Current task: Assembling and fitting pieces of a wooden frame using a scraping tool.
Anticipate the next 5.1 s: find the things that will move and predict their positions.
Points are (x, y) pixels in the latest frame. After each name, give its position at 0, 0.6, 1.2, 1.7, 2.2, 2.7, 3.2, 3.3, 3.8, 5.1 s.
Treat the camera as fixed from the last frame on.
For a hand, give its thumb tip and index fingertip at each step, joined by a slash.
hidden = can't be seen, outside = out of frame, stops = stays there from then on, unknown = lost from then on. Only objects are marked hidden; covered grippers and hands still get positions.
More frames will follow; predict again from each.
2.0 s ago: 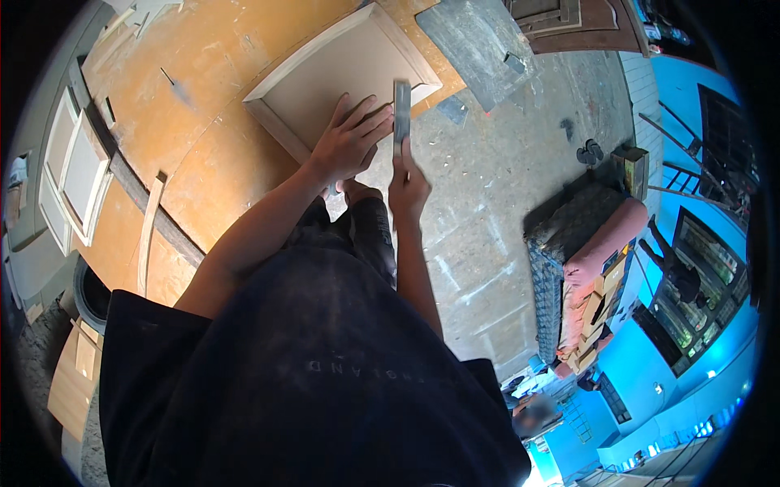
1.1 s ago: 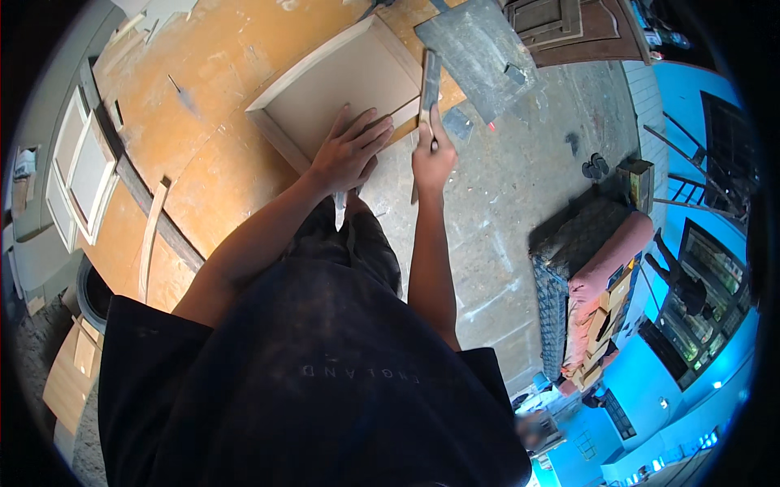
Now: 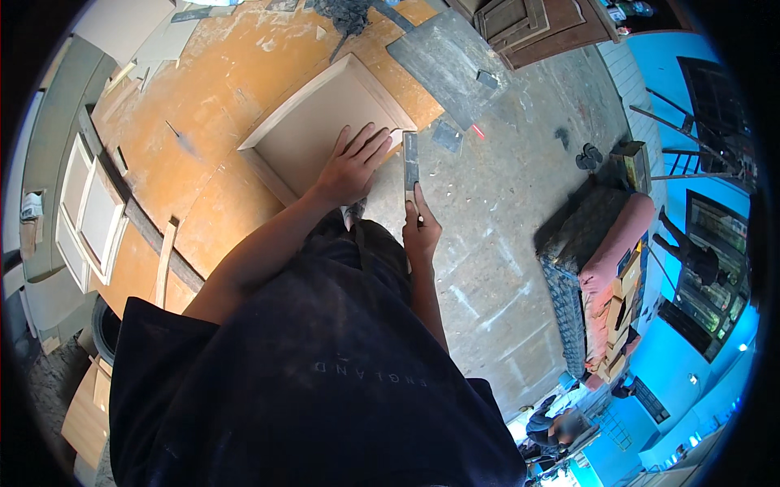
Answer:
wooden frame with beige panel: (327, 129) (326, 130) (325, 130) (324, 130) (325, 124) (318, 122) (320, 114) (318, 113) (287, 122) (297, 128)
wooden sanding stick with gray tip: (411, 180) (399, 145) (402, 145) (408, 143) (461, 158) (480, 187) (455, 155) (447, 155) (463, 183) (364, 198)
left hand: (370, 168)/(386, 141) (373, 173)/(390, 145) (374, 172)/(391, 146) (371, 173)/(387, 144) (379, 163)/(390, 136) (361, 161)/(375, 139) (335, 179)/(337, 155) (345, 175)/(348, 150) (286, 192)/(290, 173) (314, 217)/(315, 193)
right hand: (407, 204)/(415, 188) (396, 169)/(402, 150) (401, 167)/(410, 149) (404, 162)/(414, 146) (452, 173)/(464, 161) (469, 202)/(485, 193) (448, 172)/(461, 157) (443, 173)/(456, 157) (454, 199)/(466, 185) (368, 220)/(372, 198)

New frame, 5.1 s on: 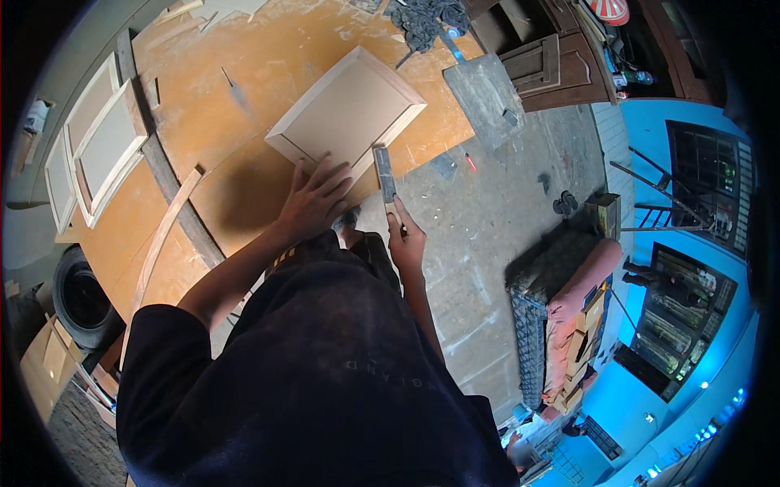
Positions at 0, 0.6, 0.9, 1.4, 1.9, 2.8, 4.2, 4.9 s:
wooden frame with beige panel: (346, 117) (345, 119) (344, 119) (349, 121) (351, 121) (344, 117) (349, 125) (357, 133)
wooden sanding stick with gray tip: (389, 195) (381, 193) (367, 199) (354, 178) (359, 175) (362, 214) (404, 213) (360, 232)
left hand: (340, 203)/(347, 181) (334, 216)/(341, 192) (334, 222)/(342, 200) (333, 225)/(345, 204) (334, 224)/(346, 203) (330, 221)/(342, 197) (353, 192)/(352, 173) (328, 217)/(341, 199)
right hand: (389, 215)/(396, 197) (380, 212)/(387, 194) (369, 221)/(375, 204) (357, 205)/(360, 184) (365, 201)/(364, 181) (366, 231)/(368, 213) (398, 233)/(391, 229) (359, 247)/(353, 258)

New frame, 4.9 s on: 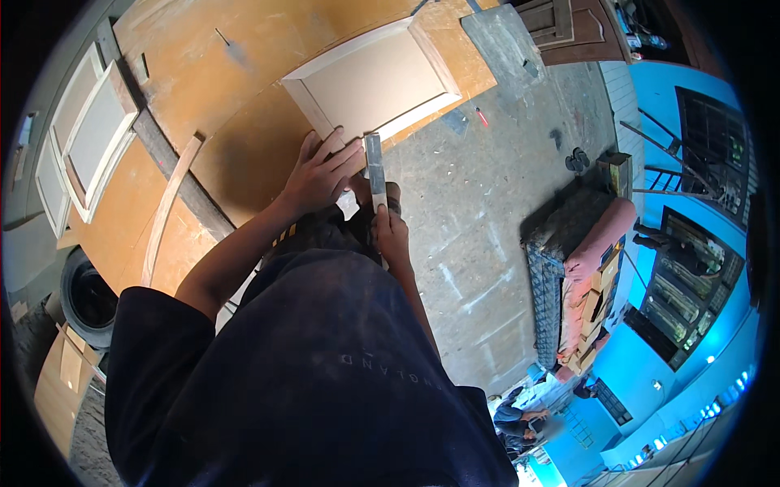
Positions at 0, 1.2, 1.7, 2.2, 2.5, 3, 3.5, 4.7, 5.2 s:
wooden sanding stick with gray tip: (378, 189) (373, 156) (379, 151) (393, 142) (383, 156) (380, 174) (378, 178) (411, 109) (414, 186)
left hand: (344, 174)/(357, 153) (345, 175)/(359, 154) (347, 180)/(359, 155) (348, 177)/(362, 155) (346, 179)/(358, 154) (348, 181)/(360, 155) (349, 181)/(362, 156) (348, 174)/(360, 152) (387, 149)/(395, 123)
right hand: (378, 204)/(372, 216) (374, 176)/(370, 190) (381, 170)/(375, 192) (393, 162)/(386, 188) (388, 174)/(380, 198) (381, 188)/(380, 198) (382, 184)/(377, 198) (407, 126)/(394, 153) (412, 216)/(390, 218)

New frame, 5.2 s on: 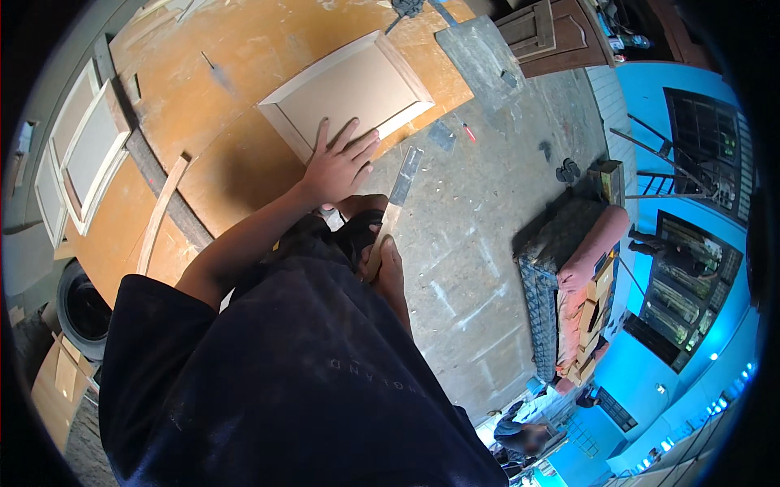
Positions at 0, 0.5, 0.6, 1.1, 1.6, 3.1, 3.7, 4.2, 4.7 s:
wooden sanding stick with gray tip: (396, 203) (398, 179) (399, 171) (389, 172) (398, 168) (410, 139) (442, 107) (444, 107) (453, 104)
right hand: (394, 234)/(372, 236) (398, 206)/(388, 227) (397, 195)/(389, 218) (388, 195)/(380, 219) (398, 190)/(389, 220) (405, 168)/(390, 190) (431, 133)/(411, 157) (434, 130)/(415, 152) (444, 128)/(424, 148)

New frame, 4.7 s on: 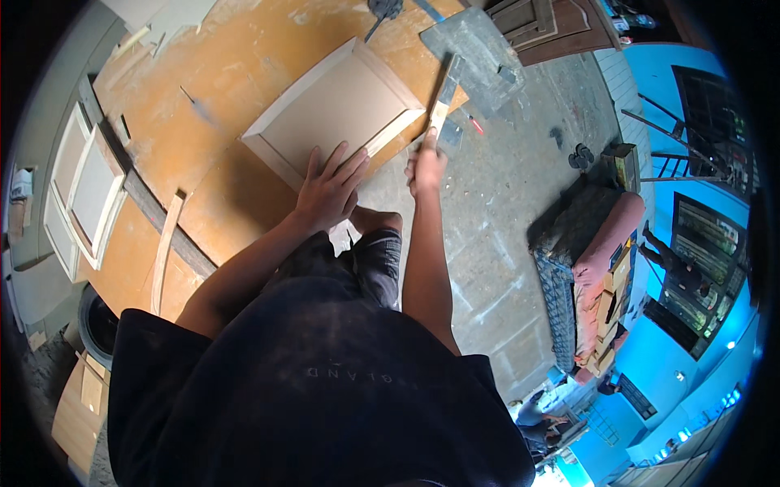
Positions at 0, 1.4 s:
wooden sanding stick with gray tip: (441, 105) (495, 171)
left hand: (353, 188)/(365, 162) (283, 82)/(275, 61)
right hand: (434, 132)/(416, 154) (490, 186)/(479, 203)

